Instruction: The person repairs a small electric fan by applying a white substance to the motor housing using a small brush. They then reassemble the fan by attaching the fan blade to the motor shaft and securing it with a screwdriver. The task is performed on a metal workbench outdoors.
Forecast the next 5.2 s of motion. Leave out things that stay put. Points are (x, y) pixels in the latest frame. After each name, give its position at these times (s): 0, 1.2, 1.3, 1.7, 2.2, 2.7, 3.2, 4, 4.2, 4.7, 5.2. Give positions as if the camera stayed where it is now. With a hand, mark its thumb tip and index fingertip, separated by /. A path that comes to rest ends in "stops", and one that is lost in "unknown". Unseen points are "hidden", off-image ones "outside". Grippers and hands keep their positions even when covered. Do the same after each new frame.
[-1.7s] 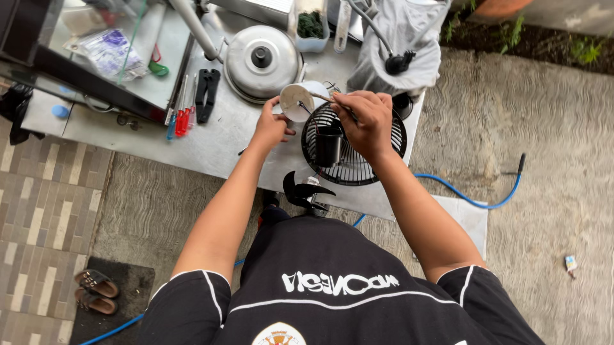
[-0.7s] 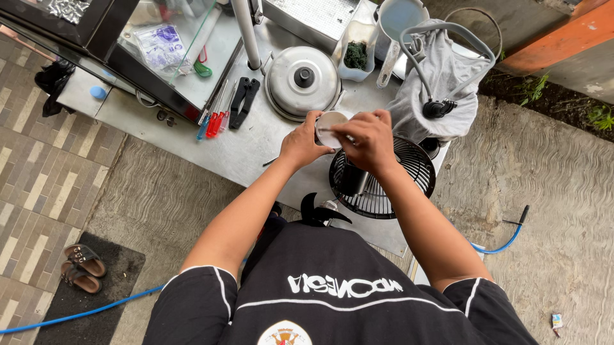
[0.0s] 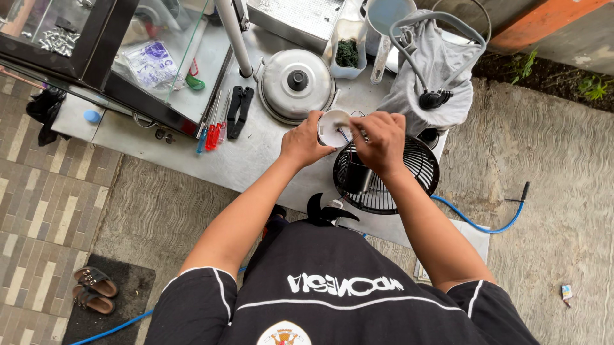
small wooden-handled brush: (353, 125) (351, 130) (349, 129) (336, 139) (341, 122) (330, 127) (349, 131) (361, 139) (359, 147) (368, 160) (387, 165)
left hand: (335, 150)/(321, 115) (330, 149)/(321, 114) (330, 149)/(320, 114) (329, 149)/(322, 112) (327, 149)/(325, 110) (323, 152)/(325, 111) (319, 150)/(324, 121) (321, 138)/(327, 116) (333, 149)/(329, 149) (320, 140)/(330, 129) (310, 148)/(325, 122)
right hand: (349, 124)/(352, 123) (350, 125)/(354, 125) (346, 123)/(350, 123) (335, 133)/(339, 132) (342, 121)/(345, 120) (327, 123)/(329, 121) (360, 129)/(359, 124) (380, 138)/(377, 135) (374, 144)/(372, 141) (385, 160)/(383, 157) (405, 166)/(403, 161)

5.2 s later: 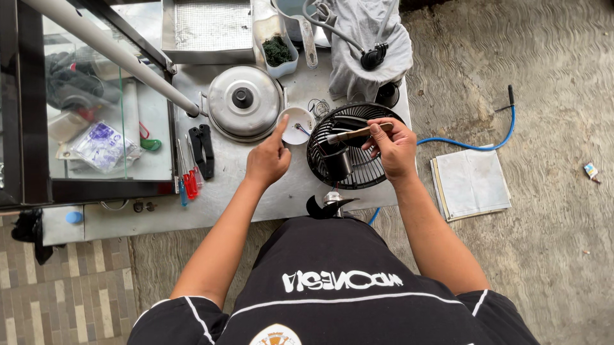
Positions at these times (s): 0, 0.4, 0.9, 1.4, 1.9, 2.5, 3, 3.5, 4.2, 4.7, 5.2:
small wooden-handled brush: (357, 133) (381, 123) (401, 118) (355, 129) (371, 131) (358, 129) (359, 140) (361, 150) (362, 180) (354, 184) (360, 173)
black round fan grille: (357, 146) (357, 146) (356, 145) (359, 144) (358, 145) (360, 144) (361, 143) (360, 141) (359, 138) (361, 138) (346, 138)
left hand: (282, 152)/(284, 122) (296, 149)/(295, 118) (311, 135)/(304, 125) (311, 142)/(309, 130) (309, 142)/(310, 129) (312, 141)/(312, 129) (313, 140)/(310, 125) (311, 142)/(308, 123) (311, 138)/(309, 120) (317, 136)/(317, 117) (316, 168)/(304, 163)
right hand: (373, 126)/(369, 123) (399, 115)/(394, 114) (416, 111)/(412, 109) (358, 139)/(355, 135) (373, 136)/(374, 138) (369, 139)/(363, 133) (384, 148)/(388, 152) (365, 161)/(360, 153) (368, 177)/(367, 174) (359, 184)/(360, 182) (363, 174)/(356, 170)

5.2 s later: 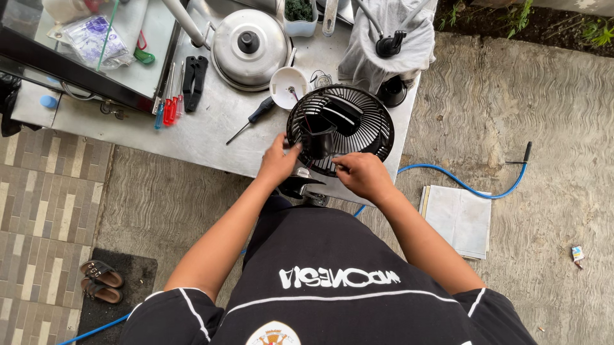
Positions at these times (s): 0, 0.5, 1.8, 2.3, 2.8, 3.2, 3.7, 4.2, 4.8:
small wooden-handled brush: (336, 165) (316, 141) (306, 128) (312, 145) (306, 126) (302, 133) (300, 114) (312, 127) (308, 108)
white cup-shaped plastic housing: (289, 86) (289, 86) (297, 70) (298, 71) (299, 68) (298, 66) stops
left hand: (299, 145)/(291, 137) (295, 136)/(299, 129) (292, 114)/(290, 109) (289, 118)/(289, 112) (285, 117)/(290, 113) (285, 117)/(289, 114) (282, 114)/(289, 112) (283, 116)/(290, 112) (290, 124)/(288, 111)
right hand: (338, 167)/(334, 160) (326, 152)/(324, 142) (320, 139)/(317, 129) (321, 141)/(319, 141) (320, 129)/(314, 125) (314, 128)/(312, 127) (309, 122)/(307, 114) (310, 128)/(308, 125) (321, 110)/(316, 109)

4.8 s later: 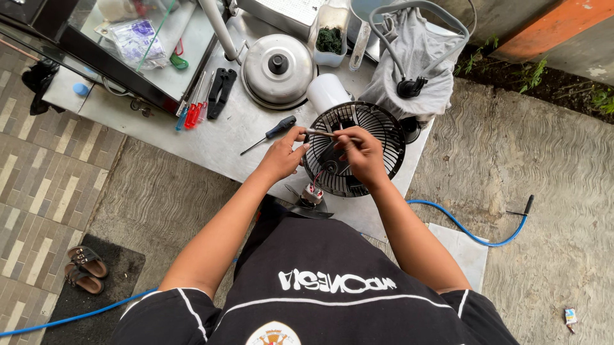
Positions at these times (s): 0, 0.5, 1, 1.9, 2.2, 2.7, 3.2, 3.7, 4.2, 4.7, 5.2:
small wooden-handled brush: (328, 134) (339, 127) (335, 130) (333, 136) (340, 134) (335, 131) (352, 122) (333, 124) (330, 123) (372, 126) (358, 123)
white cup-shaped plastic housing: (328, 93) (327, 95) (325, 96) (323, 98) (321, 98) (315, 94) (311, 92) (305, 91) stops
black round fan grille: (354, 149) (353, 151) (352, 151) (352, 156) (350, 157) (345, 154) (341, 152) stops
small motor with black fan blade: (311, 198) (310, 202) (310, 204) (309, 203) (303, 201) (300, 198) (295, 194) stops
left hand: (309, 146)/(308, 134) (305, 150)/(300, 119) (305, 143)/(307, 122) (303, 144)/(313, 116) (303, 143)/(316, 109) (296, 153)/(316, 100) (314, 121)/(313, 109) (306, 120)/(323, 100) stops
right hand: (341, 138)/(336, 136) (348, 133)/(346, 128) (349, 137)/(344, 131) (346, 139)/(340, 139) (350, 137)/(345, 136) (341, 136)/(339, 132) (356, 134)/(356, 128) (342, 132)/(339, 129) (336, 133)/(333, 127) (375, 137)/(376, 132) (366, 134)/(364, 129)

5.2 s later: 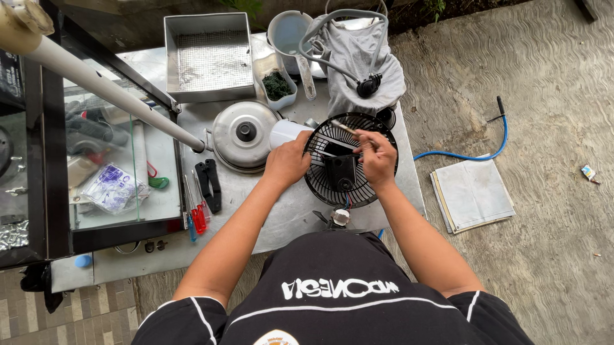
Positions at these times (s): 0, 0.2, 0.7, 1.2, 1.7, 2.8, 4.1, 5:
white cup-shaped plastic housing: (288, 133) (288, 133) (288, 133) (287, 132) (287, 133) (276, 136) stops

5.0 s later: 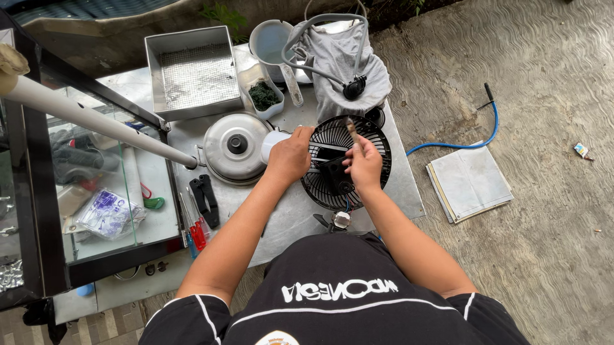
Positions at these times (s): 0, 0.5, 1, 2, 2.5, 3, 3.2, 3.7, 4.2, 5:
small wooden-handled brush: (354, 135) (347, 129) (363, 130) (337, 139) (389, 141) (352, 145) (380, 139) (375, 155) (385, 147) (390, 153)
right hand: (354, 143)/(352, 135) (345, 142)/(344, 135) (356, 142)/(352, 141) (340, 148)/(335, 143) (386, 151)/(382, 145) (356, 153)/(352, 148) (381, 146)/(382, 140) (377, 161)/(378, 159) (381, 147)/(387, 149) (389, 152)/(391, 153)

